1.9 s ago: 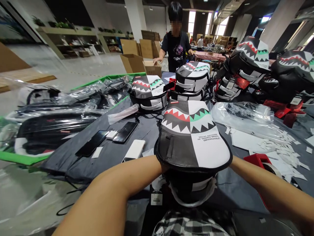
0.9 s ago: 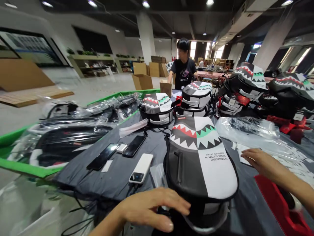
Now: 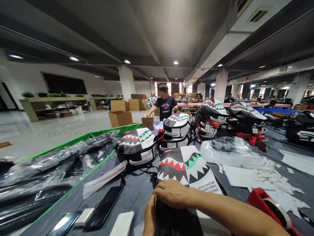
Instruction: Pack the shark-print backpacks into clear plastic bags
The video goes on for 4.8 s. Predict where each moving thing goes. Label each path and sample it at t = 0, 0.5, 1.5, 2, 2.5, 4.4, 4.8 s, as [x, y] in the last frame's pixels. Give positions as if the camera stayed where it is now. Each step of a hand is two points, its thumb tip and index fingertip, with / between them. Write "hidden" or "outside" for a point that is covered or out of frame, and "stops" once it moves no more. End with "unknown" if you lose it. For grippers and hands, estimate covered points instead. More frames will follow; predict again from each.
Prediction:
black and white shark-print backpack: [189, 190] [187, 199] [202, 205] [193, 195] [222, 219] [190, 192] [197, 199]
left hand: [160, 195]/[160, 195] outside outside [173, 193]/[159, 182] unknown
right hand: [158, 206]/[155, 202] [156, 188]/[154, 189] [221, 177]/[223, 184] [226, 204]/[225, 218] outside [155, 161]/[151, 159] [176, 180]/[174, 178]

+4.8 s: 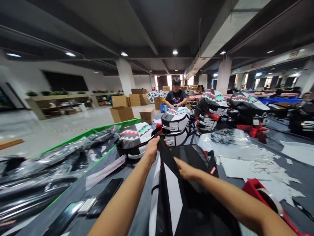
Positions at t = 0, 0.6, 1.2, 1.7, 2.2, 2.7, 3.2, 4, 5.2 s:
black and white shark-print backpack: [189, 190] [190, 182] [186, 182] [197, 188] [186, 184] [185, 181] [188, 205] [189, 196] [189, 196]
left hand: [161, 135]/[164, 142] [197, 154]/[199, 151] [202, 158]/[205, 156] [203, 155]/[205, 160] unknown
right hand: [170, 172]/[168, 170] [208, 145]/[209, 150] [202, 168]/[205, 166] [206, 146]/[208, 144] [187, 153]/[187, 145] [189, 161]/[188, 153] [188, 164]/[188, 159] [197, 158]/[195, 153] [188, 167]/[186, 161]

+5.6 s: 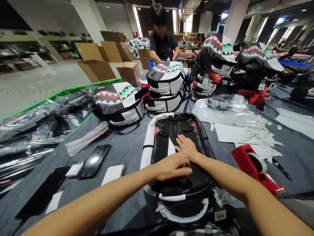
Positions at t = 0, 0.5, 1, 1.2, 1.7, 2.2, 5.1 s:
black and white shark-print backpack: [178, 161] [179, 162] [178, 162] [181, 167] [182, 155] [176, 143] [177, 143]
clear plastic bag: hidden hidden hidden hidden hidden [228, 111] [221, 113]
left hand: [190, 164]/[188, 163] [187, 166]/[187, 164] [182, 154]/[183, 141] [184, 163]/[184, 147] [185, 140]/[185, 129] [181, 139]/[182, 129] [181, 139]/[182, 128]
right hand: [176, 146]/[175, 139] [176, 163]/[173, 160] [180, 187]/[178, 184] [182, 187]/[181, 185] [192, 125]/[190, 120] [201, 116]/[203, 117] [225, 93]/[223, 96]

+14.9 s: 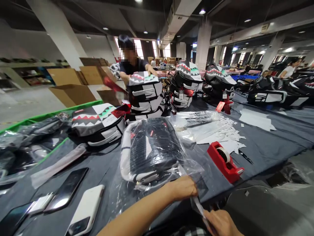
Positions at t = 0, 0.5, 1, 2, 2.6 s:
clear plastic bag: [157, 161] [154, 161] [158, 170] [163, 170] [160, 179]
left hand: [195, 191]/[190, 193] [176, 165]/[181, 159] unknown
right hand: [208, 217]/[200, 213] [189, 144]/[184, 145] [196, 170]/[193, 165] [211, 178]/[217, 183] [217, 184]/[223, 190]

